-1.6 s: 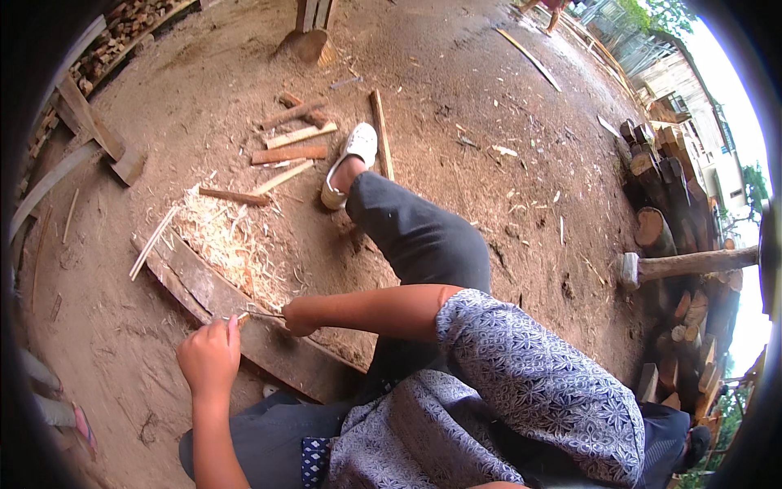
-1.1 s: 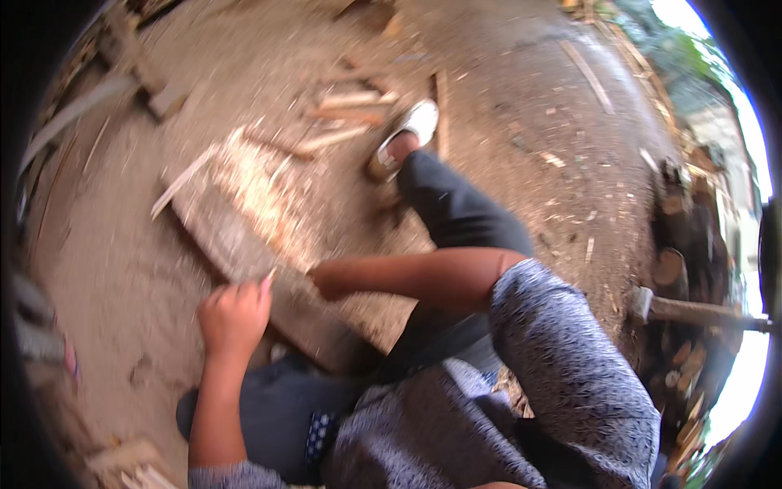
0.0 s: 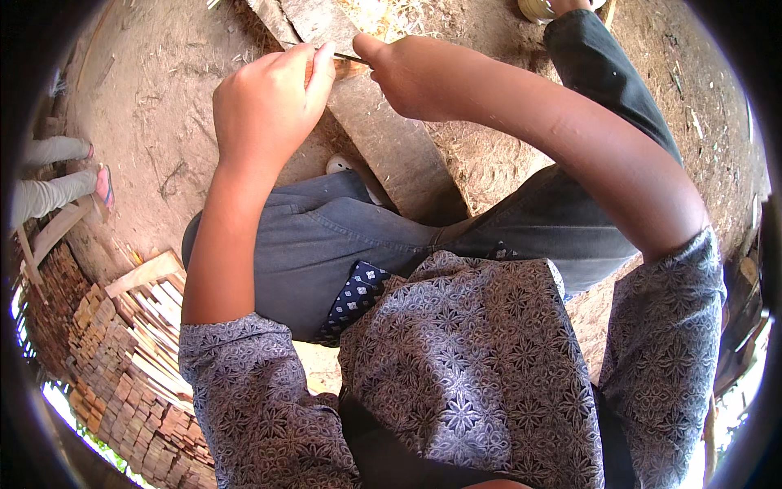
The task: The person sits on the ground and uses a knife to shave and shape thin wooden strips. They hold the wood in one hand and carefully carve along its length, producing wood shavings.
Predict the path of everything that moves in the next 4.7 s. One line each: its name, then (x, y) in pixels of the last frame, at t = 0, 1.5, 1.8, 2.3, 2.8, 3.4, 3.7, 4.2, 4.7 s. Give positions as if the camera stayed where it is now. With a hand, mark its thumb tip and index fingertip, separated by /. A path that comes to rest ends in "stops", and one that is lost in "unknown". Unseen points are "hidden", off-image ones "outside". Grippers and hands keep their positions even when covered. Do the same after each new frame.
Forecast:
dark-bladed carving knife: (352, 57) (380, 61) (427, 5) (384, 47) (373, 56) outside (398, 45) outside (390, 62)
tapered orange-brown wooden strip: (342, 68) (334, 45) (331, 51) (348, 44) (338, 47) (330, 54) (337, 51) (331, 54) (342, 47)
left hand: (328, 51)/(309, 68) (306, 44)/(294, 31) (297, 56)/(287, 43) (315, 55)/(305, 41) (312, 53)/(299, 39) (301, 60)/(292, 46) (310, 55)/(301, 42) (302, 59)/(293, 45) (304, 54)/(296, 38)
right hand: (380, 76)/(377, 61) (405, 89)/(395, 63) (414, 42)/(415, 11) (406, 72)/(406, 47) (398, 79)/(395, 59) (412, 13)/outside (396, 57)/(393, 36) (404, 23)/outside (394, 72)/(395, 42)

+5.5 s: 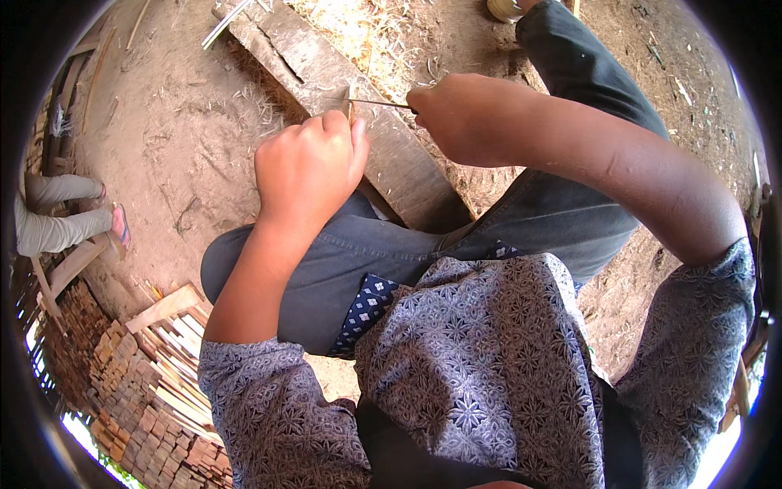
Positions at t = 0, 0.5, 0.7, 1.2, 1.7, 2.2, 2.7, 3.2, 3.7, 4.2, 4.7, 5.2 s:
dark-bladed carving knife: (386, 104) (359, 88) (374, 87) (370, 96) (369, 85) (372, 105) (348, 94) (368, 91) (372, 108) (361, 89) (362, 94) (351, 93)
tapered orange-brown wooden strip: (352, 110) (340, 93) (345, 93) (327, 103) (356, 90) (353, 106) (348, 100) (348, 96) (346, 105) (348, 93) (342, 101) (329, 99)
left hand: (355, 124)/(329, 143) (330, 93)/(315, 116) (326, 90)/(309, 108) (316, 99)/(299, 114) (343, 98)/(329, 109) (358, 125)/(340, 143) (354, 119)/(336, 138) (347, 108)/(330, 127) (341, 119)/(325, 137) (333, 105)/(318, 122) (333, 106)/(315, 127) (313, 93)/(300, 112)
right hand: (443, 125)/(431, 113) (421, 115)/(408, 104) (417, 106)/(414, 100) (417, 113)/(425, 106) (405, 114)/(403, 108) (428, 126)/(420, 112) (398, 116)/(395, 105) (412, 111)/(404, 103) (418, 129)/(420, 118) (401, 115)/(397, 107) (407, 122)/(401, 110) (395, 113)/(394, 108)

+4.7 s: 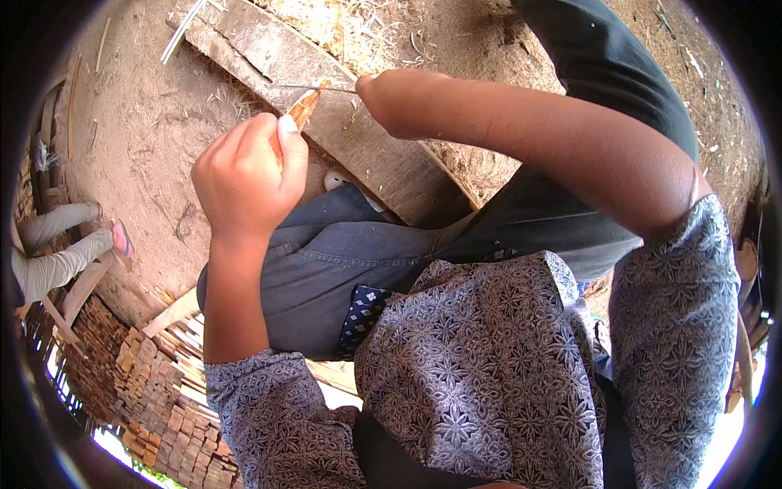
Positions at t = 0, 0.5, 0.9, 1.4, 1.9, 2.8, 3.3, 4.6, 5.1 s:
dark-bladed carving knife: (330, 88) (317, 90) (320, 80) (316, 97) (332, 79) (305, 86) (322, 81) (345, 85) (380, 65)
tapered orange-brown wooden strip: (298, 114) (283, 113) (295, 102) (292, 119) (291, 107) (279, 125) (285, 108) (309, 102) (249, 107)
left hand: (287, 122)/(273, 148) (263, 112)/(256, 134) (280, 106)/(270, 125) (280, 124)/(265, 142) (276, 115)/(261, 136) (287, 109)/(274, 123) (270, 103)/(261, 120) (298, 110)/(283, 122) (209, 101)/(206, 121)
right hand: (385, 111)/(377, 98) (368, 106)/(368, 98) (372, 101)/(368, 93) (374, 113)/(373, 102) (372, 101)/(369, 93) (356, 107)/(362, 90) (382, 99)/(379, 92) (386, 105)/(392, 95) (403, 81)/(416, 83)

